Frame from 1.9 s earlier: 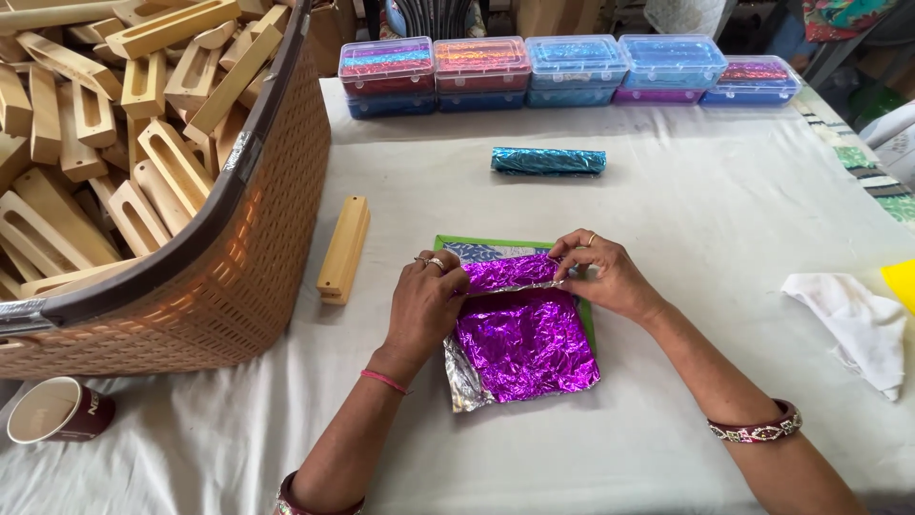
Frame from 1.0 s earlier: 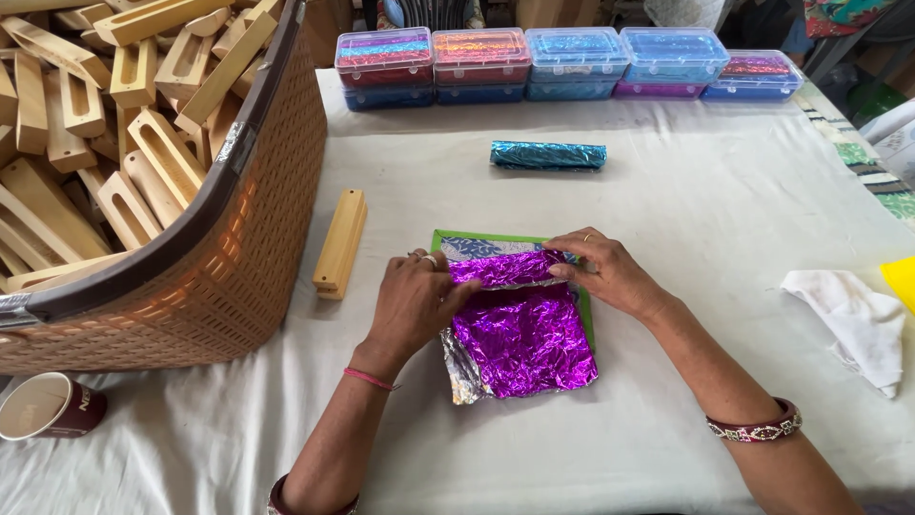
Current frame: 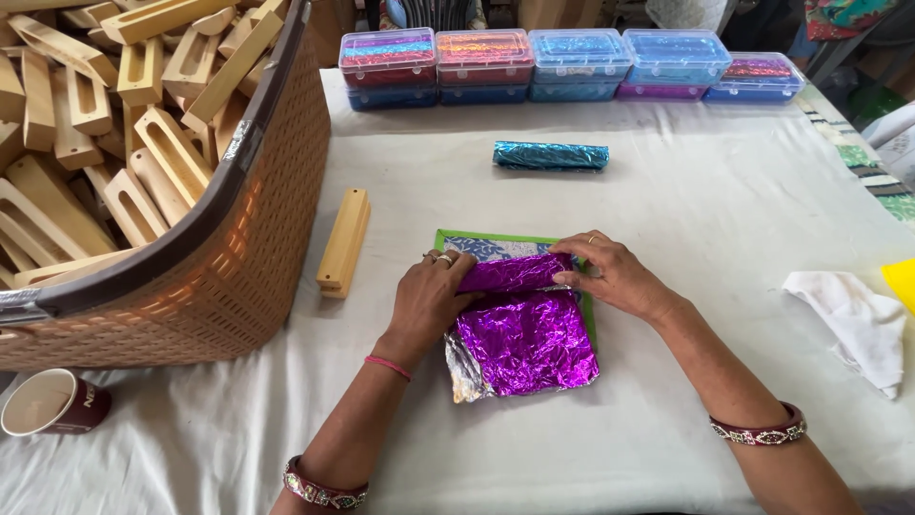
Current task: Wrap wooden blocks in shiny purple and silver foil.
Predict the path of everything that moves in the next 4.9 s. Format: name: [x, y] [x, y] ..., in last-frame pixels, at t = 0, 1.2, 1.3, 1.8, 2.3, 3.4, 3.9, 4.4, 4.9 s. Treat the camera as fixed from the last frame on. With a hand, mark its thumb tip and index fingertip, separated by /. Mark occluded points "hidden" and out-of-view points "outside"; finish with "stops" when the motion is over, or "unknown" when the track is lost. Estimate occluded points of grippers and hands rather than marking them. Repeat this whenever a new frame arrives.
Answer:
left hand: [478, 295]/[466, 267] [460, 288]/[448, 248] [441, 286]/[437, 253] [486, 289]/[484, 249] [485, 288]/[482, 256] [454, 343]/[436, 247] [470, 301]/[461, 258] [465, 309]/[454, 277] [452, 341]/[437, 262]
right hand: [555, 282]/[549, 252] [547, 299]/[549, 261] [547, 299]/[549, 261] [549, 299]/[551, 261] [548, 288]/[544, 262] [547, 309]/[553, 280] [547, 310]/[551, 278] [542, 297]/[536, 267] [541, 309]/[543, 284]

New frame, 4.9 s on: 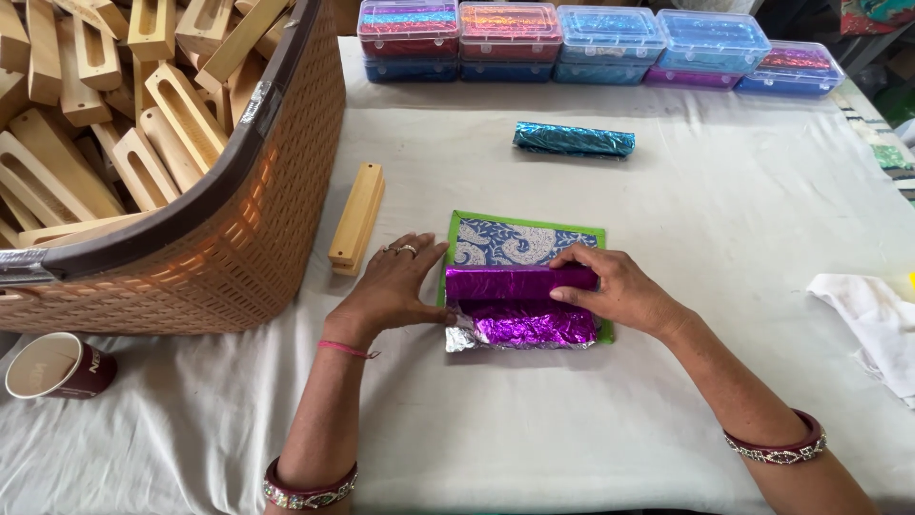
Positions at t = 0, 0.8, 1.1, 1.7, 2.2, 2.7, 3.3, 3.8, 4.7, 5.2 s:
left hand: [457, 327]/[445, 245] [461, 311]/[453, 235] [482, 314]/[465, 234] [472, 286]/[475, 256] [465, 290]/[472, 258] [448, 296]/[438, 242] [476, 289]/[465, 260] [476, 309]/[467, 278] stops
right hand: [550, 298]/[553, 272] [548, 298]/[552, 264] [545, 301]/[546, 267] [562, 262]/[558, 254] [554, 289]/[546, 268] [550, 299]/[547, 268] [545, 306]/[545, 268] [545, 297]/[546, 275] [487, 347]/[487, 271] [546, 352]/[556, 279]

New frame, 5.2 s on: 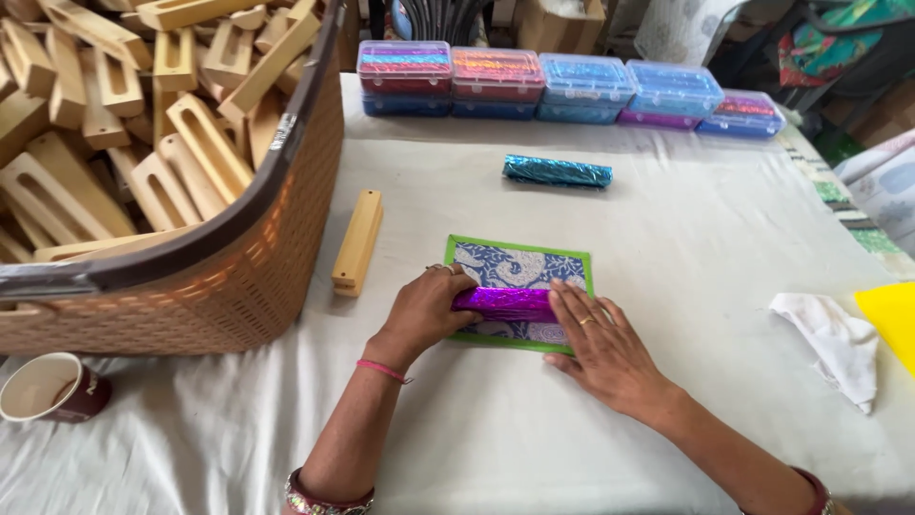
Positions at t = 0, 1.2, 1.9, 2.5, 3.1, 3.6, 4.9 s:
purple foil-wrapped block: [518, 303] [559, 226] [561, 191] stops
plain wooden block: [357, 242] [357, 242] [357, 242] [357, 242] [357, 242] [361, 240] [527, 283]
left hand: [476, 318]/[474, 294] [438, 302]/[438, 287] [445, 296]/[438, 284] [447, 294]/[438, 284] [402, 248]/[388, 231] [384, 267]/[338, 229] [488, 307]/[485, 279]
right hand: [544, 362]/[552, 292] [585, 248]/[587, 218] [584, 209]/[587, 185] [565, 216]/[568, 188] [550, 235]/[551, 221] [550, 256]/[548, 236] [566, 268]/[567, 238]

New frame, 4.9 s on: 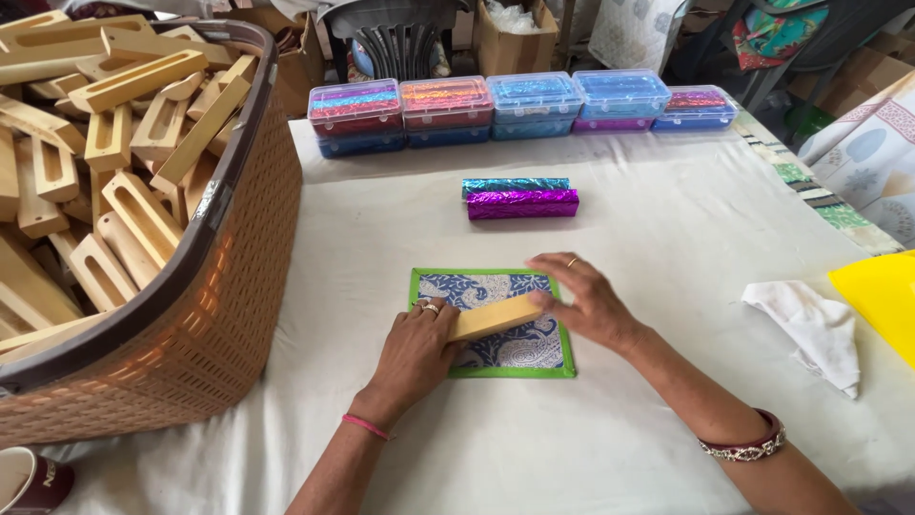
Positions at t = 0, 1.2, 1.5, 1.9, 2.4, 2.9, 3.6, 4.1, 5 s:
plain wooden block: [490, 319] [499, 300] [483, 310] [482, 311] [481, 308] [489, 302] [484, 300] stops
left hand: [457, 345]/[452, 318] [424, 338]/[412, 302] [424, 320]/[418, 289] [415, 301]/[422, 291] [414, 297]/[422, 290] [420, 296]/[428, 292] [410, 297]/[426, 290] stops
right hand: [531, 297]/[529, 266] [532, 320]/[530, 283] [518, 326]/[513, 289] [524, 323]/[514, 290] [524, 328]/[515, 289] [529, 321]/[520, 278] [541, 315]/[533, 279] [537, 318]/[528, 278] [537, 313]/[530, 270]

